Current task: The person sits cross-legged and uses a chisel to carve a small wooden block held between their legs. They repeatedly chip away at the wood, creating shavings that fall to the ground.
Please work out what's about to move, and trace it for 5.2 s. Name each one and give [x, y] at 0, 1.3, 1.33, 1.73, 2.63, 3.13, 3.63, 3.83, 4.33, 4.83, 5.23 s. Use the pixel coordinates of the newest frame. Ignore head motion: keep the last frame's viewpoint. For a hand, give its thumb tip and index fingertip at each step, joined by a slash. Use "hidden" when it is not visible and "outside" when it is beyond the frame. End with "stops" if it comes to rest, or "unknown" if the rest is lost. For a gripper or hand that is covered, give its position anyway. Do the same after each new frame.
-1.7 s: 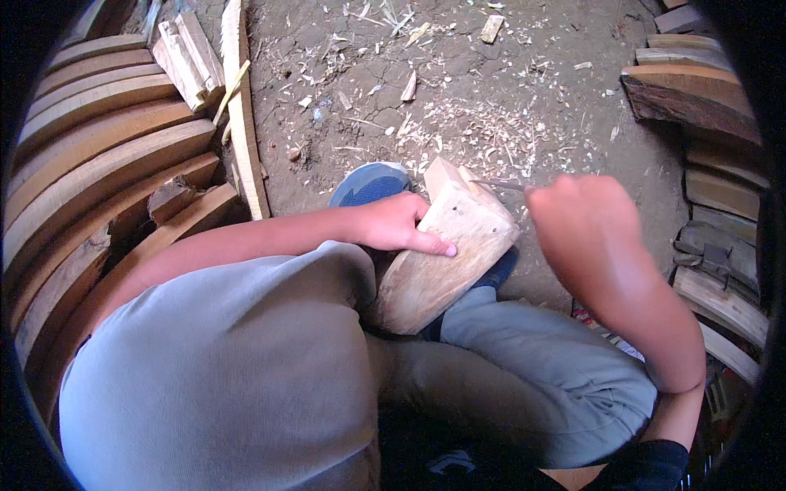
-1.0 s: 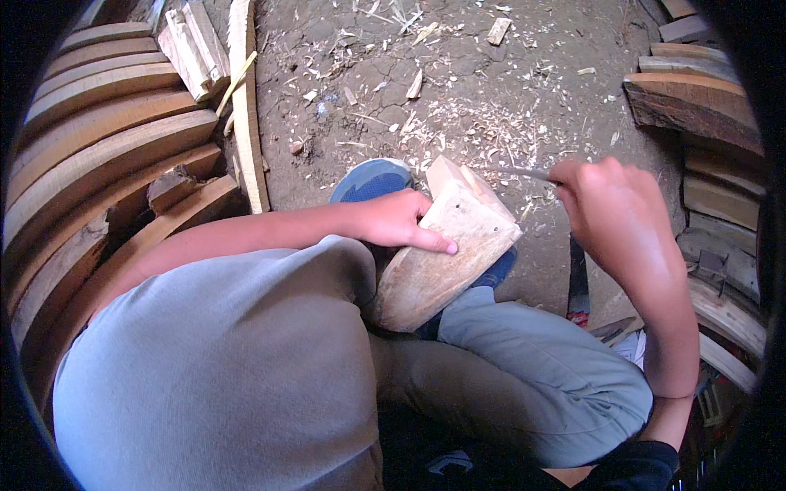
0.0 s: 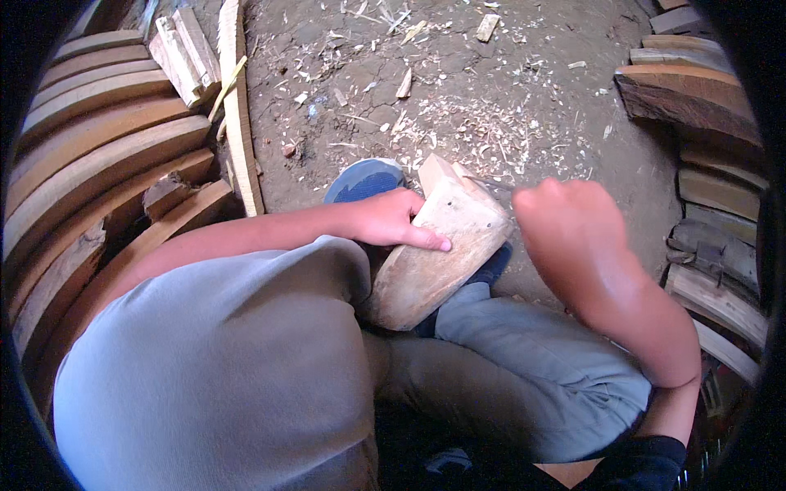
thin-bladed carving knife: [504, 187] [496, 181] [500, 182] [496, 179] [570, 187] [530, 189] [528, 194] [529, 197] [528, 195] [559, 193] [534, 185]
left hand: [445, 250]/[438, 241] [440, 250]/[433, 242] [440, 251]/[432, 242] [441, 251]/[433, 242] [401, 185]/[399, 183] [411, 177]/[452, 173] [403, 173]/[450, 172] [398, 169]/[453, 179] [409, 166]/[461, 168] [406, 159]/[429, 147] [433, 231]/[401, 223]
right hand: [542, 225]/[543, 230] [532, 219]/[524, 220] [536, 224]/[529, 225] [530, 209]/[524, 212] [581, 204]/[576, 189] [535, 201]/[532, 177] [532, 206]/[530, 184] [533, 209]/[529, 188] [538, 215]/[534, 193] [580, 208]/[576, 194] [571, 195]/[570, 186]

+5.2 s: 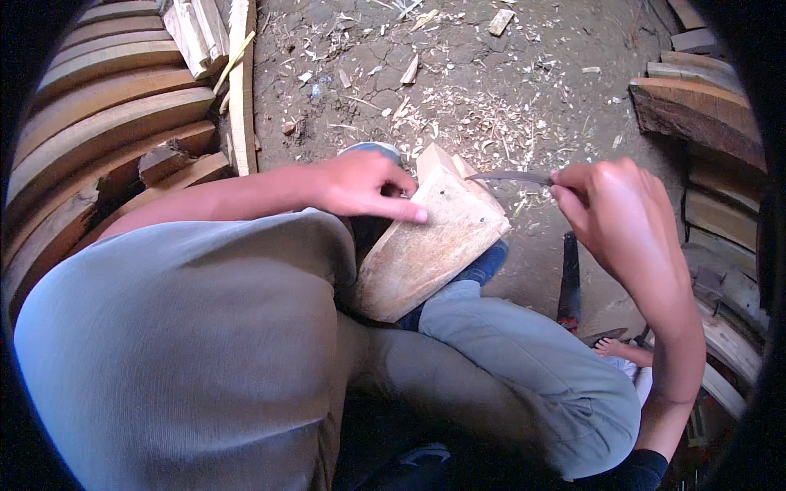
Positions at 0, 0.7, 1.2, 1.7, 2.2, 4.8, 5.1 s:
thin-bladed carving knife: [533, 178] [496, 170] [488, 165] [498, 174] [495, 167] hidden [477, 160]
left hand: [423, 218]/[393, 209] [416, 241]/[381, 224] stops
right hand: [571, 192]/[571, 183] [527, 177]/[533, 174] [519, 164]/[523, 167] [537, 189]/[537, 190] [529, 186]/[525, 188] unknown

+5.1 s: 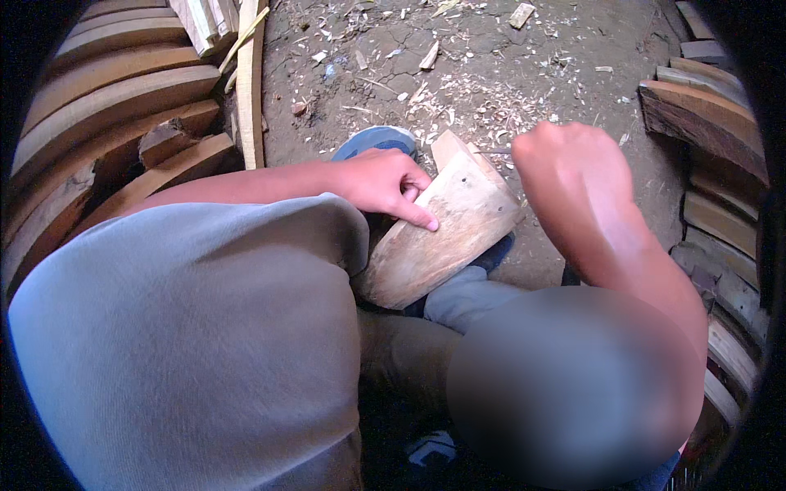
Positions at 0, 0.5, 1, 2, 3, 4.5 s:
thin-bladed carving knife: [504, 151] [508, 150] [505, 150] [593, 167] [578, 173] [555, 160]
left hand: [435, 229]/[395, 209] [436, 228]/[395, 207] [434, 228]/[397, 207] [480, 170]/[479, 160] [481, 166]/[469, 155] [446, 223]/[393, 201]
right hand: [548, 169]/[540, 170] [548, 166]/[541, 166] [545, 178]/[537, 181] [606, 187]/[614, 187] [597, 197]/[605, 193] [573, 187]/[580, 175]

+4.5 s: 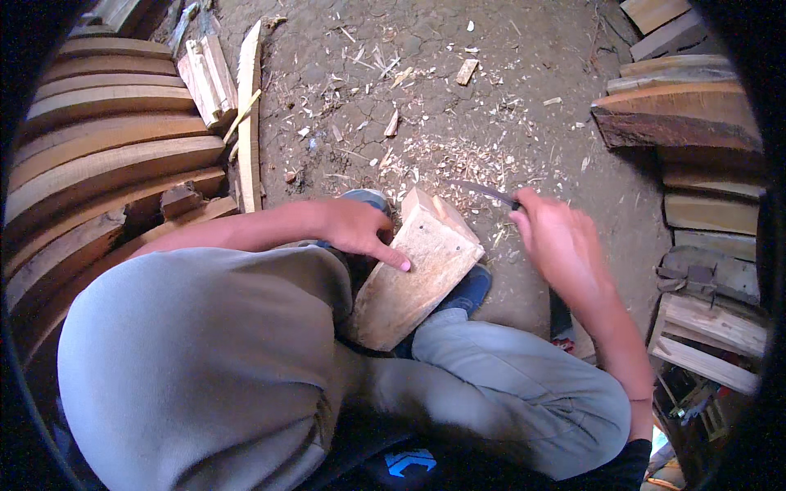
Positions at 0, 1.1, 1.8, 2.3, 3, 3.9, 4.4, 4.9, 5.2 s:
pale tapered wooden block: [414, 273] [415, 268] [415, 268] [414, 270] [414, 270] [431, 274] stops
thin-bladed carving knife: [500, 196] [459, 211] [449, 202] [453, 206] [454, 205] [511, 194] [497, 217] [494, 212] [498, 222]
left hand: [410, 267]/[370, 254] [407, 283]/[380, 270] [408, 283]/[379, 270] [407, 282]/[373, 269] [420, 253]/[377, 251] [443, 258]/[407, 250] [442, 256]/[410, 257] [444, 257]/[418, 253] [449, 256]/[416, 255]
right hand: [519, 217]/[526, 204] [504, 233]/[503, 235] [493, 228]/[492, 225] [495, 232]/[493, 230] [489, 223]/[488, 224] [538, 208]/[540, 207] [531, 232]/[528, 230] [535, 251]/[533, 246] [536, 254]/[530, 252]

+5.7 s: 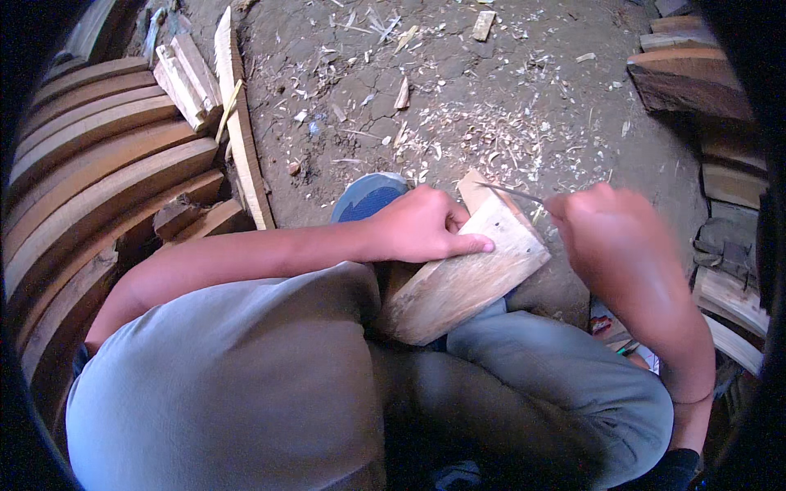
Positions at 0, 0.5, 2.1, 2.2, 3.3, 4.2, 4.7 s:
thin-bladed carving knife: [531, 198] [516, 190] [527, 188] [526, 186] [516, 176] [541, 206] [536, 198]
right hand: [574, 233]/[576, 224] [566, 220]/[570, 217] [564, 205]/[561, 203] [567, 204]/[564, 203] [551, 196]/[548, 194] [579, 246]/[583, 241] [572, 225]/[570, 221]

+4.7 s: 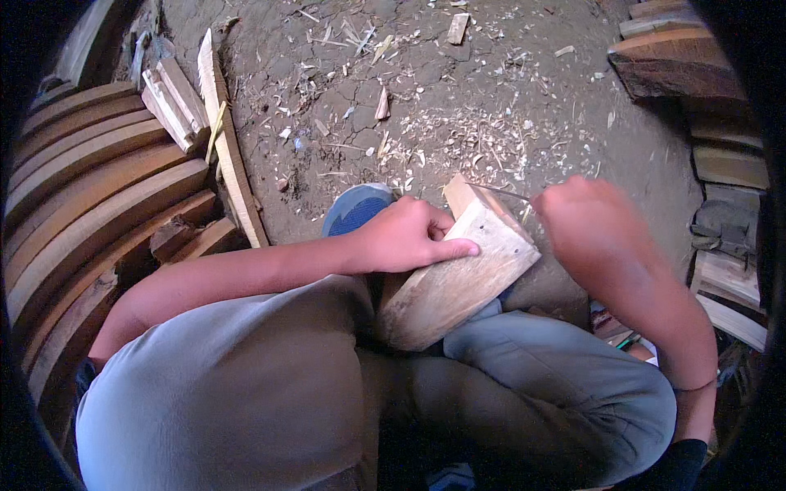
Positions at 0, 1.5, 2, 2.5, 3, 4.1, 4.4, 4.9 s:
thin-bladed carving knife: [519, 196] [537, 189] [540, 217] [541, 216] [528, 213] [537, 209] [533, 199] [523, 192]
left hand: [474, 251]/[442, 251] [422, 211]/[448, 195] [439, 278]/[420, 260] [438, 277]/[419, 262] [439, 278]/[421, 262] [448, 276]/[430, 259] [445, 275]/[423, 261] [453, 274]/[427, 261]
right hand: [557, 221]/[555, 217] [565, 212]/[558, 203] [581, 263]/[571, 236] [578, 285]/[563, 232] [556, 274]/[554, 254] [577, 239]/[570, 232] [584, 204]/[579, 198] [572, 224]/[575, 212]

